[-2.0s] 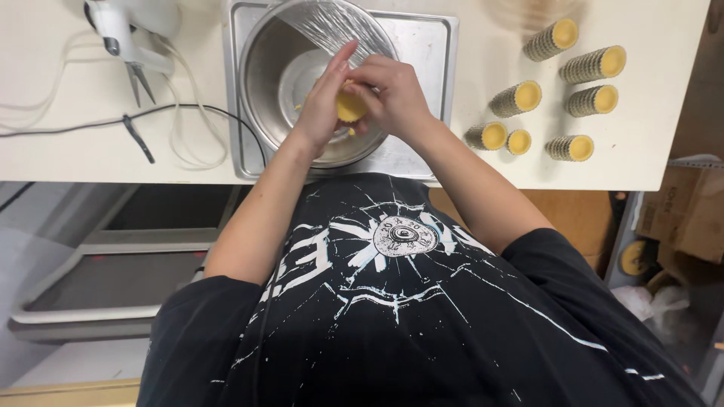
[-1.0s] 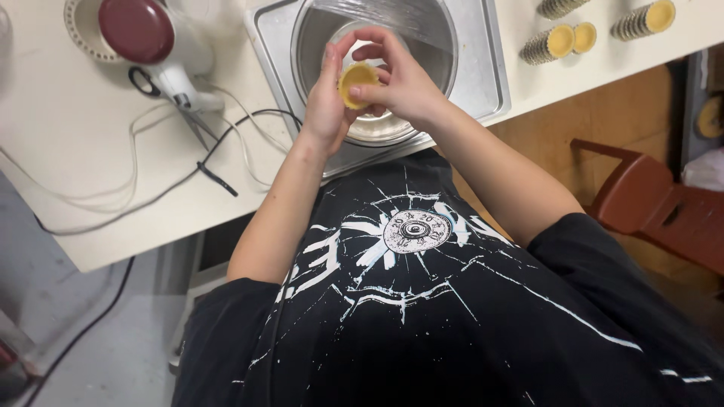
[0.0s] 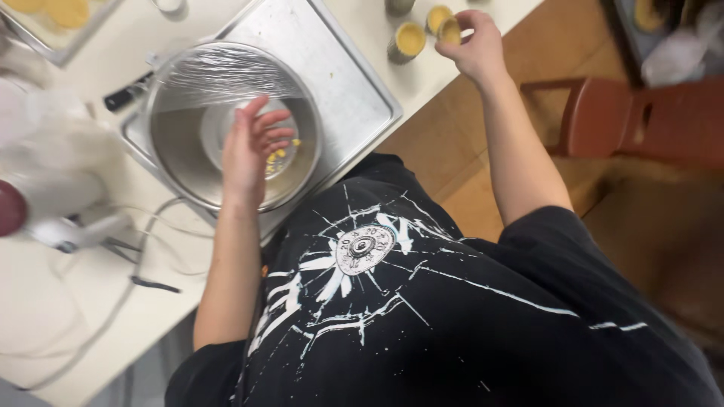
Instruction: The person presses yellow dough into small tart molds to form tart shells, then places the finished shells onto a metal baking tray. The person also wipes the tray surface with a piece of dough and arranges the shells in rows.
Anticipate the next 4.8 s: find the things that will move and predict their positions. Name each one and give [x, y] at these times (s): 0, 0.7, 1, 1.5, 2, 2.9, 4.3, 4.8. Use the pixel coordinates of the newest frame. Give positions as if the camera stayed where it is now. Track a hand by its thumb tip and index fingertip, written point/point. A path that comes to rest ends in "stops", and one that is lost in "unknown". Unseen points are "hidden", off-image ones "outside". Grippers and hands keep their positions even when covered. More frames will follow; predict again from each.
dough-lined tart mold: [449, 32] [450, 21] [449, 27] [424, 42] stops
steel mixing bowl: [233, 128] [233, 128] [233, 128] [260, 126] [256, 128] [242, 127] stops
yellow dough scraps: [277, 157] [277, 157] [277, 157] [267, 151] hidden hidden [224, 181] [178, 205]
left hand: [236, 111]/[265, 98] [214, 135]/[225, 118] [206, 146]/[212, 132] [196, 150]/[185, 156] [213, 141]/[208, 149] [213, 144]/[210, 151] [198, 143]/[198, 153] [198, 144]/[197, 160]
right hand: [439, 47]/[456, 17] [451, 37]/[448, 1] [449, 44]/[444, 5] [262, 149]/[250, 117] [241, 171]/[231, 156] [246, 147]/[261, 132] [260, 130]/[258, 147] [269, 106]/[278, 89]

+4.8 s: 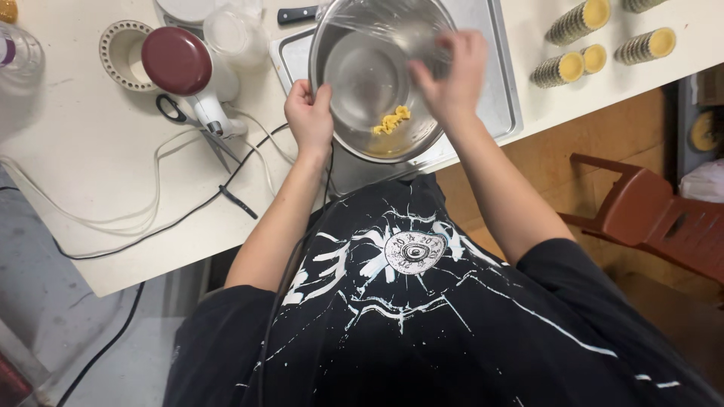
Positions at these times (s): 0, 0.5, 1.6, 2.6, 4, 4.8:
steel mixing bowl: [381, 77] [378, 75] [364, 92] [386, 110] [378, 90] [388, 98]
clear plastic wrap: [398, 28] [454, 15] [397, 105] [359, 165] [390, 113] [401, 142]
left hand: [328, 83]/[321, 98] [314, 94]/[311, 103] [367, 108]/[363, 108] [367, 112]/[364, 102] [331, 115]/[318, 88] [319, 99]/[306, 73]
right hand: [413, 68]/[430, 53] outside/[463, 5] [434, 102]/[434, 82] [366, 168]/[372, 165] [382, 86]/[387, 117] [403, 131]/[388, 124]

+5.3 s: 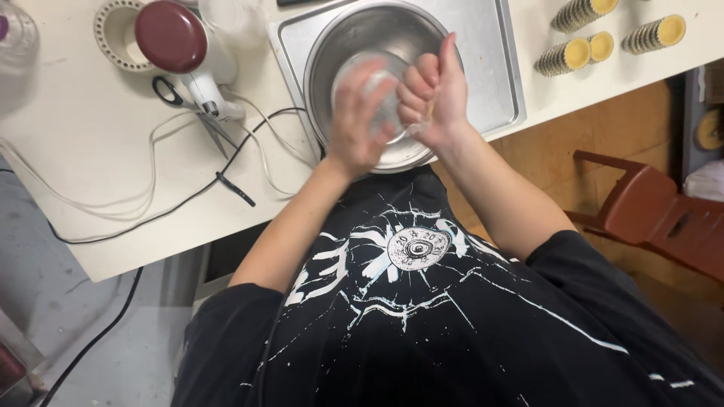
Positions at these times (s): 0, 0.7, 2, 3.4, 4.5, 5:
steel mixing bowl: [382, 86] [382, 86] [382, 86] [338, 93] [309, 81] [310, 127]
clear plastic wrap: [415, 124] [392, 76] hidden [432, 60] [419, 66] [451, 79]
left hand: [387, 117]/[382, 77] [407, 61]/[405, 36] [369, 68]/[422, 61] [276, 116]/[268, 103] [246, 85]/[233, 75] [424, 152]/[423, 137]
right hand: [452, 36]/[435, 83] [448, 84]/[408, 51] [405, 97]/[394, 72] [430, 60]/[436, 48] [422, 68]/[426, 67] [454, 81]/[458, 76]

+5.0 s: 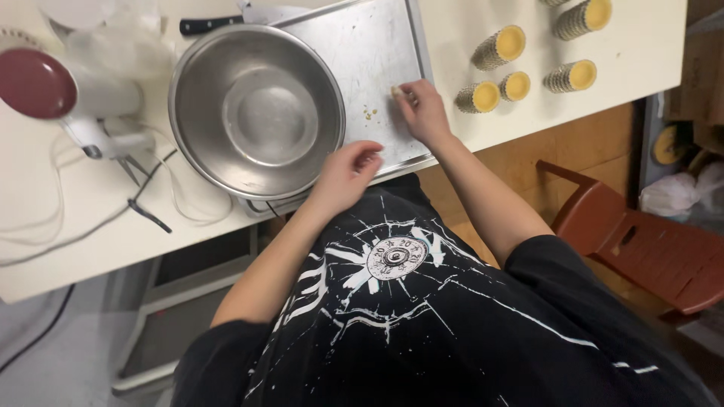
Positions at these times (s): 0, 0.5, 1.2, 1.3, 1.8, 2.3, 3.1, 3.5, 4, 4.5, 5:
clear plastic wrap: [397, 93] [405, 122] [408, 125] [410, 122] [411, 126] [410, 125] [433, 136] [429, 127] [425, 117] [397, 35] [368, 30]
left hand: [369, 161]/[368, 147] [384, 134]/[368, 112] [369, 132]/[368, 123] [368, 137]/[365, 123] [374, 130]/[372, 125] [386, 126]/[384, 125] [438, 140]/[427, 124] [433, 140]/[434, 133] [395, 156]/[399, 143] [324, 138]/[326, 129] [321, 123]/[323, 114]
right hand: [400, 95]/[403, 90] [407, 128]/[408, 120] [410, 130]/[411, 123] [412, 128]/[412, 121] [414, 129]/[414, 124] [420, 119]/[411, 111] [451, 109]/[430, 128] [446, 105]/[430, 120] [433, 90]/[420, 115] [407, 29]/[402, 29] [362, 39]/[373, 40]

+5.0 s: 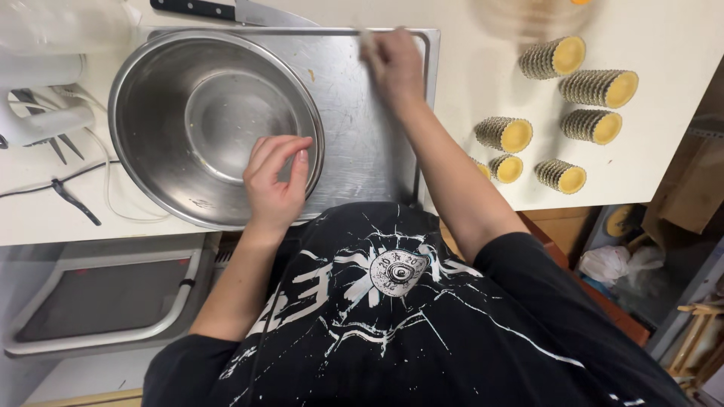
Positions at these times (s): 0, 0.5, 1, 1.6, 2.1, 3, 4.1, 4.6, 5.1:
clear plastic wrap: [368, 45] [370, 71] [377, 131] [370, 55] [411, 124] [381, 177] [395, 135] stops
left hand: [302, 150]/[306, 142] [303, 159]/[307, 150] [304, 181]/[308, 172] [306, 201]/[308, 193] [321, 213]/[307, 193] [326, 211]/[312, 196] [347, 204]/[329, 173] [317, 213]/[285, 176] [350, 209]/[335, 171]
right hand: [361, 53]/[371, 57] [384, 68]/[381, 74] [385, 129]/[383, 124] [374, 64]/[375, 62] [415, 138]/[418, 132] [389, 185]/[393, 177] [400, 142]/[401, 134] stops

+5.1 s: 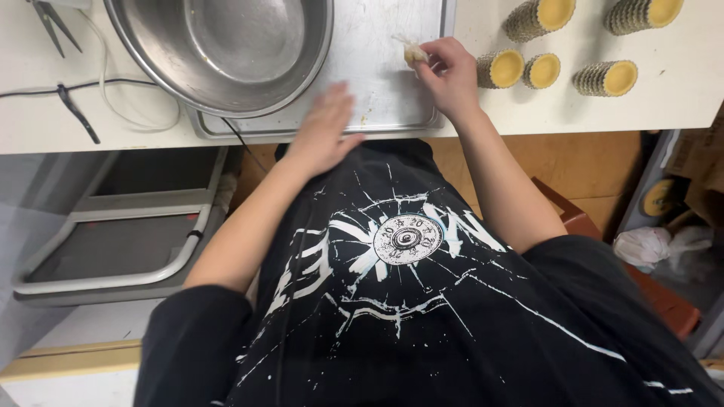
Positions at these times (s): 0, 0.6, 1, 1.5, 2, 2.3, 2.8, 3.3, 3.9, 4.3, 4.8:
clear plastic wrap: [414, 53] [415, 65] [386, 82] [380, 89] [386, 85] [384, 88] [379, 92] [388, 80] [407, 80] [392, 85] hidden
left hand: [358, 139]/[343, 98] [356, 155]/[349, 128] [348, 124]/[345, 117] [364, 112]/[360, 108] [359, 117]/[360, 106] [357, 112]/[352, 109] [370, 90]/[368, 88] [387, 79]/[382, 67] [412, 85]/[411, 78] [398, 111]/[401, 96] [380, 35]/outside
right hand: [416, 63]/[421, 55] [416, 74]/[420, 66] [392, 90]/[393, 79] [387, 95]/[387, 81] [391, 93]/[392, 78] [390, 95]/[390, 80] [385, 92]/[379, 79] [396, 82]/[385, 72] [426, 48]/[404, 67] [416, 49]/[396, 70] [441, 70]/[421, 111]

